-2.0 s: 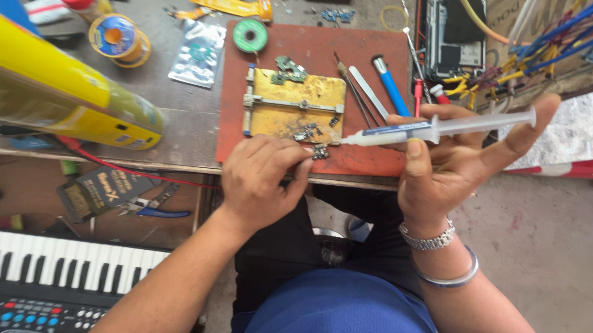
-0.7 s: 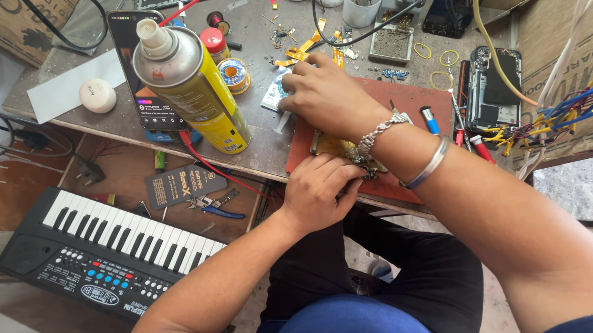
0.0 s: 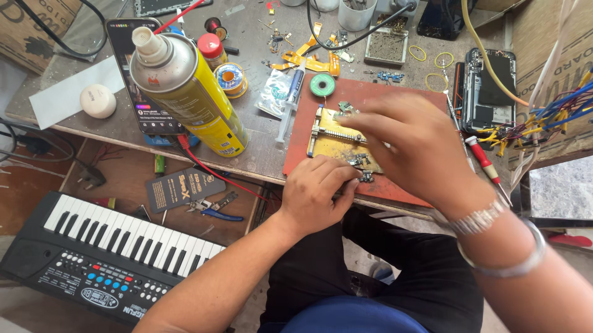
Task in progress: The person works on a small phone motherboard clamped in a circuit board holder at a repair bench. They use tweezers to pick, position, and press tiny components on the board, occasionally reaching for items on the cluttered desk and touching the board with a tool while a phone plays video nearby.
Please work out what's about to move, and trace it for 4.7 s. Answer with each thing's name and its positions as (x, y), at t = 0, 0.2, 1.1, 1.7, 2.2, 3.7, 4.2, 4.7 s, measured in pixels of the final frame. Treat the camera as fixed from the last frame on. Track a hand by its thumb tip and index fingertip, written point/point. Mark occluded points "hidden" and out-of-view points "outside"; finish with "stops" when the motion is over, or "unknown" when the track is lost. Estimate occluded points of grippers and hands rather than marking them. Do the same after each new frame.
dark tweezers with rubber band: (402, 139) (402, 139) (402, 139) (402, 139) (402, 139) (405, 141) (429, 143) (406, 143)
left hand: (353, 182)/(356, 175) (353, 180)/(355, 175) (354, 194)/(335, 193) (341, 177)/(355, 174) (354, 191)/(355, 182) (347, 182)/(344, 177) stops
right hand: (365, 134)/(353, 121) (423, 161)/(426, 147) (439, 158)/(435, 145) (430, 162)/(431, 146) (425, 165)/(431, 154) (413, 167)/(419, 154) (445, 167)/(472, 168) (417, 169)/(429, 168)

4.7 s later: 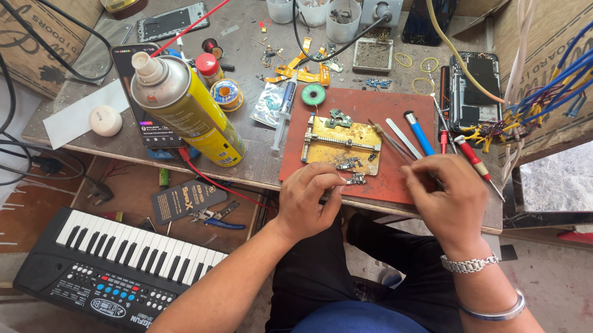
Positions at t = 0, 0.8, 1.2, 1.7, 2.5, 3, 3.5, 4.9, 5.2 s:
silver tweezers: (405, 142) (405, 142) (405, 144) (411, 152) (341, 209) (332, 216) (320, 206) (479, 197) (481, 199)
left hand: (340, 185)/(338, 179) (340, 187)/(341, 181) (340, 187)/(340, 182) (340, 187)/(339, 182) (322, 197)/(324, 195) (304, 187)/(310, 188) (294, 177)/(299, 177) (346, 194)/(337, 195) (347, 194)/(338, 195)
right hand: (409, 169)/(419, 168) (415, 161)/(416, 148) (417, 159)/(422, 148) (421, 174)/(448, 148) (367, 234)/(362, 225) (363, 264)/(353, 248) (353, 260)/(344, 231) (451, 166)/(427, 153) (458, 169)/(429, 154)

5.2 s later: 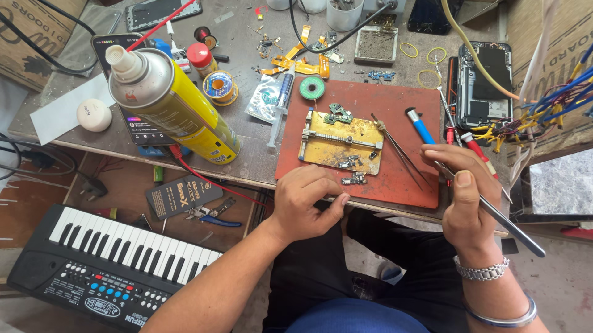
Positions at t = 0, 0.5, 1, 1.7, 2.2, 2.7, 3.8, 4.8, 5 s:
silver tweezers: (489, 207) (488, 210) (486, 210) (481, 209) (480, 208) (484, 210) (478, 207) (451, 213) (452, 214)
left hand: (346, 194)/(336, 195) (345, 192)/(336, 195) (344, 193)/(336, 195) (344, 191)/(336, 194) (345, 192)/(337, 193) (346, 192)/(338, 194) (343, 186)/(340, 173) stops
right hand: (465, 170)/(433, 153) (468, 173)/(435, 158) (465, 173)/(432, 159) (460, 172)/(429, 159) (458, 171)/(428, 159) (458, 172)/(430, 159) (456, 176)/(434, 163) (424, 185)/(442, 177) (424, 185)/(443, 178)

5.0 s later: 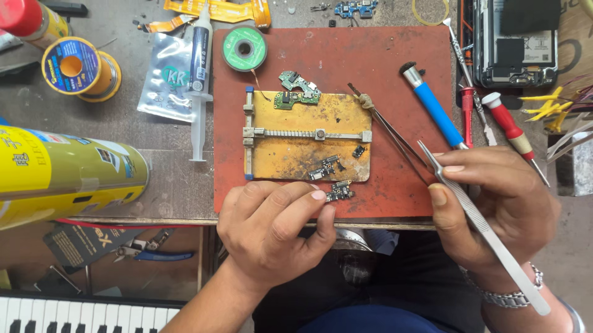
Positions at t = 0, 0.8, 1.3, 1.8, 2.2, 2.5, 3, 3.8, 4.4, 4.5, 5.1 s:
silver tweezers: (481, 225) (479, 219) (477, 221) (473, 230) (423, 237) (408, 238) (414, 246) (441, 250) (432, 253) stops
left hand: (330, 200)/(317, 192) (327, 200)/(308, 202) (316, 202)/(288, 185) (319, 194)/(300, 185) (320, 194)/(299, 183) (323, 196)/(303, 183) (326, 197)/(306, 189) (326, 196)/(305, 186) stops
right hand: (435, 180)/(464, 170) (438, 168)/(458, 158) (432, 173)/(451, 164) (421, 183)/(441, 168) (376, 205)/(385, 191) (366, 205)/(364, 192) (370, 204)/(370, 194) (392, 206)/(409, 200) (386, 217)/(388, 213) stops

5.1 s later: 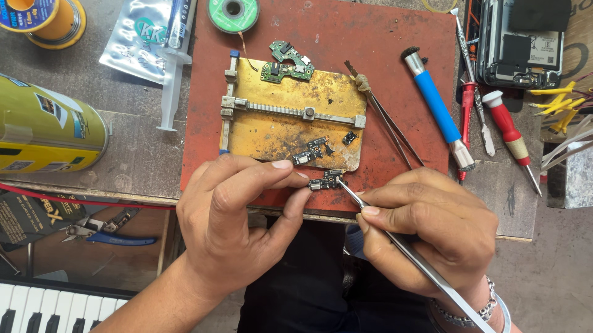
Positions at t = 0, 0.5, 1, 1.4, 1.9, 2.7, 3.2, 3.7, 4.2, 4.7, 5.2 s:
small black circuit board: (311, 152) (311, 152) (311, 152) (311, 150) (322, 160) stops
left hand: (305, 184)/(279, 164) (306, 184)/(280, 165) (302, 184)/(276, 164) (299, 165)/(254, 115) (300, 170)/(268, 132) (301, 172)/(269, 131) (299, 173)/(266, 134) (313, 189)/(291, 168) (317, 192)/(294, 181) (319, 195)/(296, 189) (316, 193)/(299, 188)
right hand: (367, 215)/(373, 212) (368, 214)/(373, 211) (369, 215)/(374, 212) (367, 215)/(371, 207) (368, 215)/(372, 206) (369, 213)/(373, 207) (367, 210)/(377, 207) (363, 216)/(373, 211) (363, 213)/(374, 207) (362, 213)/(378, 203) (367, 208)/(381, 201)

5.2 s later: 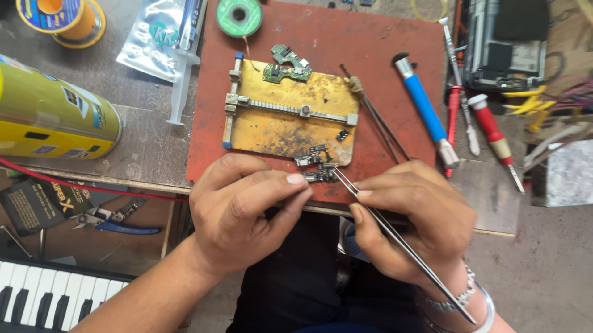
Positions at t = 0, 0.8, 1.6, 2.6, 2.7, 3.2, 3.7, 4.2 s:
silver tweezers: (403, 245) (391, 223) stops
left hand: (310, 185)/(292, 177) (240, 204)/(223, 192) outside outside outside (112, 202)/(86, 203) outside outside
right hand: (356, 200)/(368, 193) (356, 183)/(363, 178) (356, 185)/(363, 182) stops

